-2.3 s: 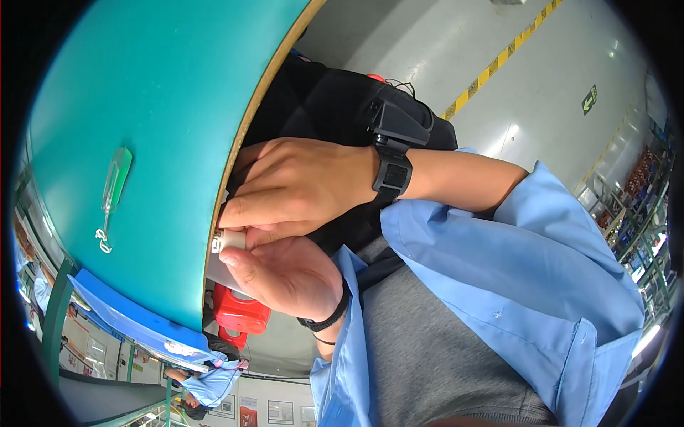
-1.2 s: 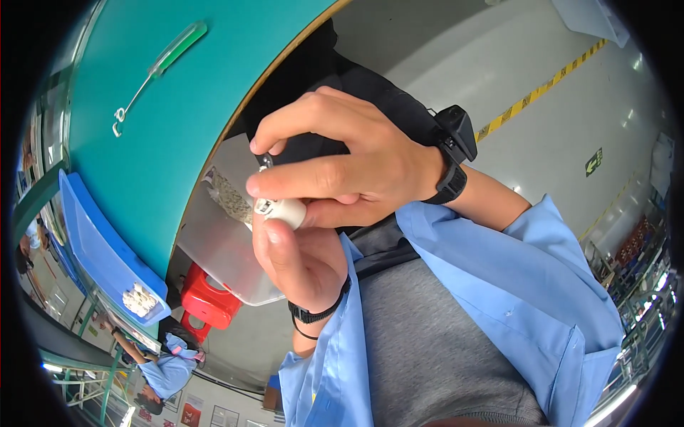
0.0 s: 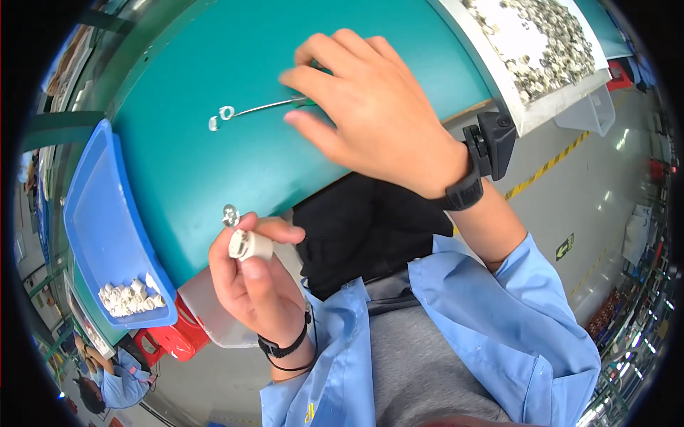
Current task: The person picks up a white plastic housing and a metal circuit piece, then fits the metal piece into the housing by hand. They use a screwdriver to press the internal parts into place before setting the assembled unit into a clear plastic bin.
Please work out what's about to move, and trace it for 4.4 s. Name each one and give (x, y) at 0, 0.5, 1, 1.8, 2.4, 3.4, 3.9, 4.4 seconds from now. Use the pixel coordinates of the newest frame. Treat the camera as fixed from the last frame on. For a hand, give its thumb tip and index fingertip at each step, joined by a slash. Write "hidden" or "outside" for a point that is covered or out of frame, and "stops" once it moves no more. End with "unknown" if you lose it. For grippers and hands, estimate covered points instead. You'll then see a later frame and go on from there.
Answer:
green-handled screwdriver: (299, 100) (304, 263) (323, 269) (348, 285) (342, 275) (346, 284) (330, 269) (345, 282)
white plastic housing with wired metal disc: (251, 247) (222, 266) (236, 274) (254, 278) (255, 275) (251, 272) (273, 270) (269, 268)
left hand: (245, 266)/(244, 209) (205, 294)/(210, 226) (221, 305)/(224, 231) (261, 291)/(235, 237) (263, 284)/(229, 239) (260, 275)/(228, 240) (276, 276)/(248, 237) (263, 282)/(260, 234)
right hand: (305, 110)/(303, 89) (326, 247)/(306, 262) (330, 275)/(300, 284) (338, 336)/(313, 332) (351, 281)/(338, 273) (356, 292)/(325, 300) (371, 282)/(341, 267) (377, 303)/(347, 284)

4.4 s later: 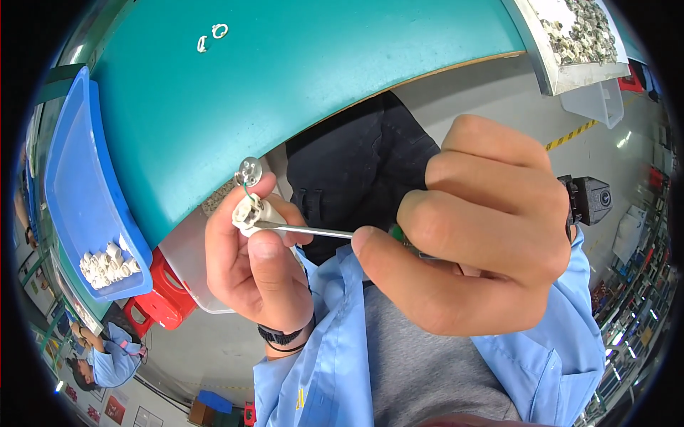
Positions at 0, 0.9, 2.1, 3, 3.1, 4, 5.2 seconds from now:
green-handled screwdriver: (361, 236) (352, 250) (302, 17) stops
white plastic housing with wired metal disc: (258, 218) (250, 215) (289, 205) (342, 223) (343, 223) (271, 87) (304, 67)
left hand: (249, 236)/(248, 175) (256, 223)/(226, 181) (258, 231)/(285, 159) (329, 248)/(321, 184) (331, 254)/(332, 181) (270, 100)/(274, 69) (312, 91)/(299, 51)
right hand: (400, 266)/(372, 237) (350, 260)/(347, 244) (313, 210)/(310, 194) (369, 208)/(366, 194) (368, 210)/(365, 196) (310, 83)/(307, 61) (325, 67)/(325, 39)

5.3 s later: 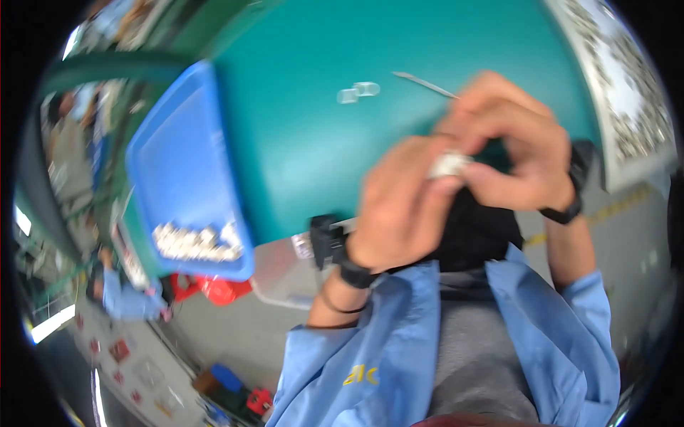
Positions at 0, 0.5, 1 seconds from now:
white plastic housing with wired metal disc: (449, 167) (452, 170) (464, 171)
left hand: (452, 177)/(447, 145) (456, 186)/(456, 149) (463, 189)/(464, 161)
right hand: (466, 170)/(469, 147) (472, 178)/(470, 151) (480, 178)/(486, 151)

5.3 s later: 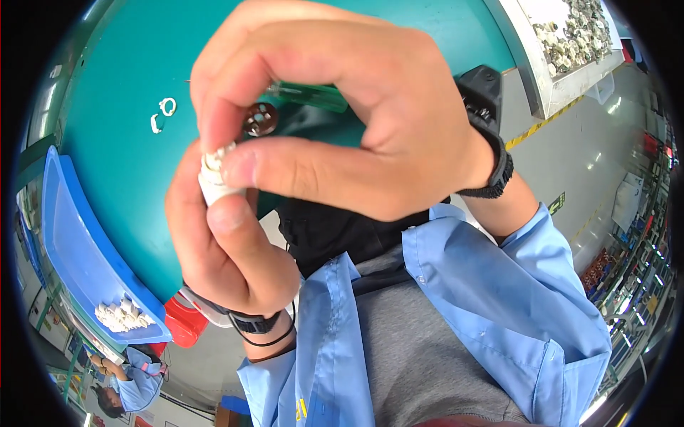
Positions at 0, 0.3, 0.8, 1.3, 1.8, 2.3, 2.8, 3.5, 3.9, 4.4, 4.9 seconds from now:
white plastic housing with wired metal disc: (220, 179) (222, 214) (268, 258) (270, 305) (267, 307) (281, 287) (294, 279) (292, 276) (283, 277) (300, 270) (318, 272)
left hand: (206, 201)/(207, 126) (214, 246)/(201, 151) (264, 274)/(235, 174) (256, 327)/(235, 214) (222, 330)/(264, 213) (247, 296)/(261, 197) (284, 303)/(278, 208) (273, 297)/(280, 202) (241, 293)/(278, 200) (257, 276)/(298, 189) (291, 277)/(318, 198)
right hand: (256, 181)/(254, 138) (266, 218)/(262, 177) (303, 267)/(302, 228) unknown

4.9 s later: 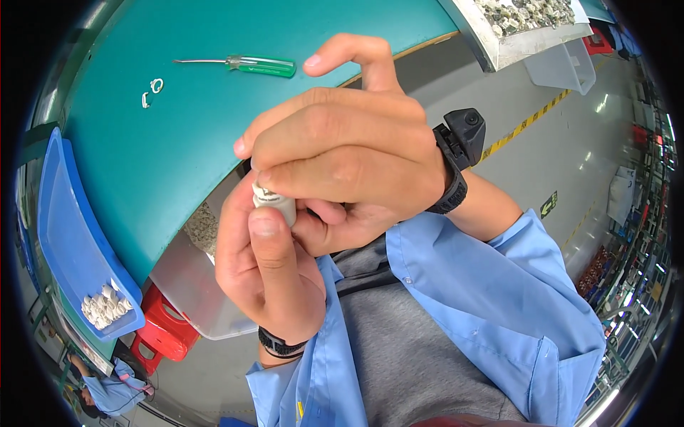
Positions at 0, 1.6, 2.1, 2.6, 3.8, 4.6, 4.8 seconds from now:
white plastic housing with wired metal disc: (275, 203) (291, 164) hidden hidden hidden hidden hidden
white plastic housing: hidden hidden hidden hidden (93, 277) (368, 109) (359, 104)
left hand: (252, 217)/(285, 150) (269, 181)/(298, 134) unknown
right hand: (279, 182)/(294, 189) (314, 168)/(304, 138) unknown

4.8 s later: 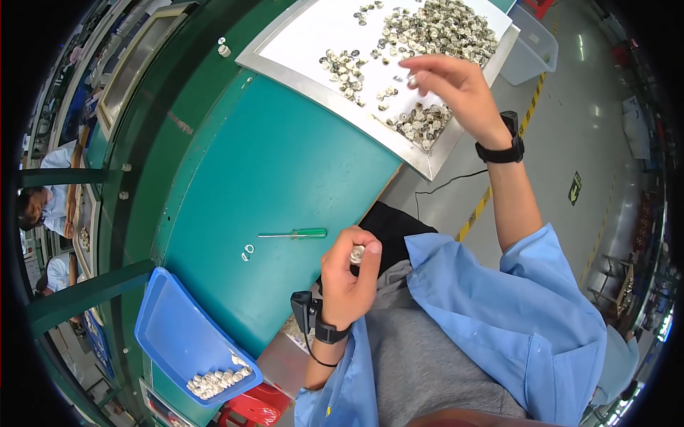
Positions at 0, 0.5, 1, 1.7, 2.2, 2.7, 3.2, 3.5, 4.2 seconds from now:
white plastic housing: (357, 255) (318, 270) (325, 286) (336, 260) (318, 256) (322, 271) (337, 280) (336, 281) (324, 275)
small metal circuit piece: (413, 81) (335, 240) (341, 276) (347, 250) (340, 243) (333, 269) (345, 277) (343, 279) (328, 262)
left hand: (374, 242)/(374, 242) (331, 250)/(335, 230) (335, 284)/(341, 263) (340, 263)/(334, 245) (332, 264)/(303, 251) (346, 276)/(318, 282) (356, 281)/(331, 286) (357, 282)/(330, 286) (344, 268)/(319, 278)
right hand: (413, 89)/(399, 78) (348, 243)/(341, 240) (354, 277)/(341, 270) (359, 247)/(343, 243) (351, 247)/(336, 234) (345, 270)/(328, 257) (353, 277)/(338, 266) (353, 277)/(338, 268) (341, 281)/(326, 251)

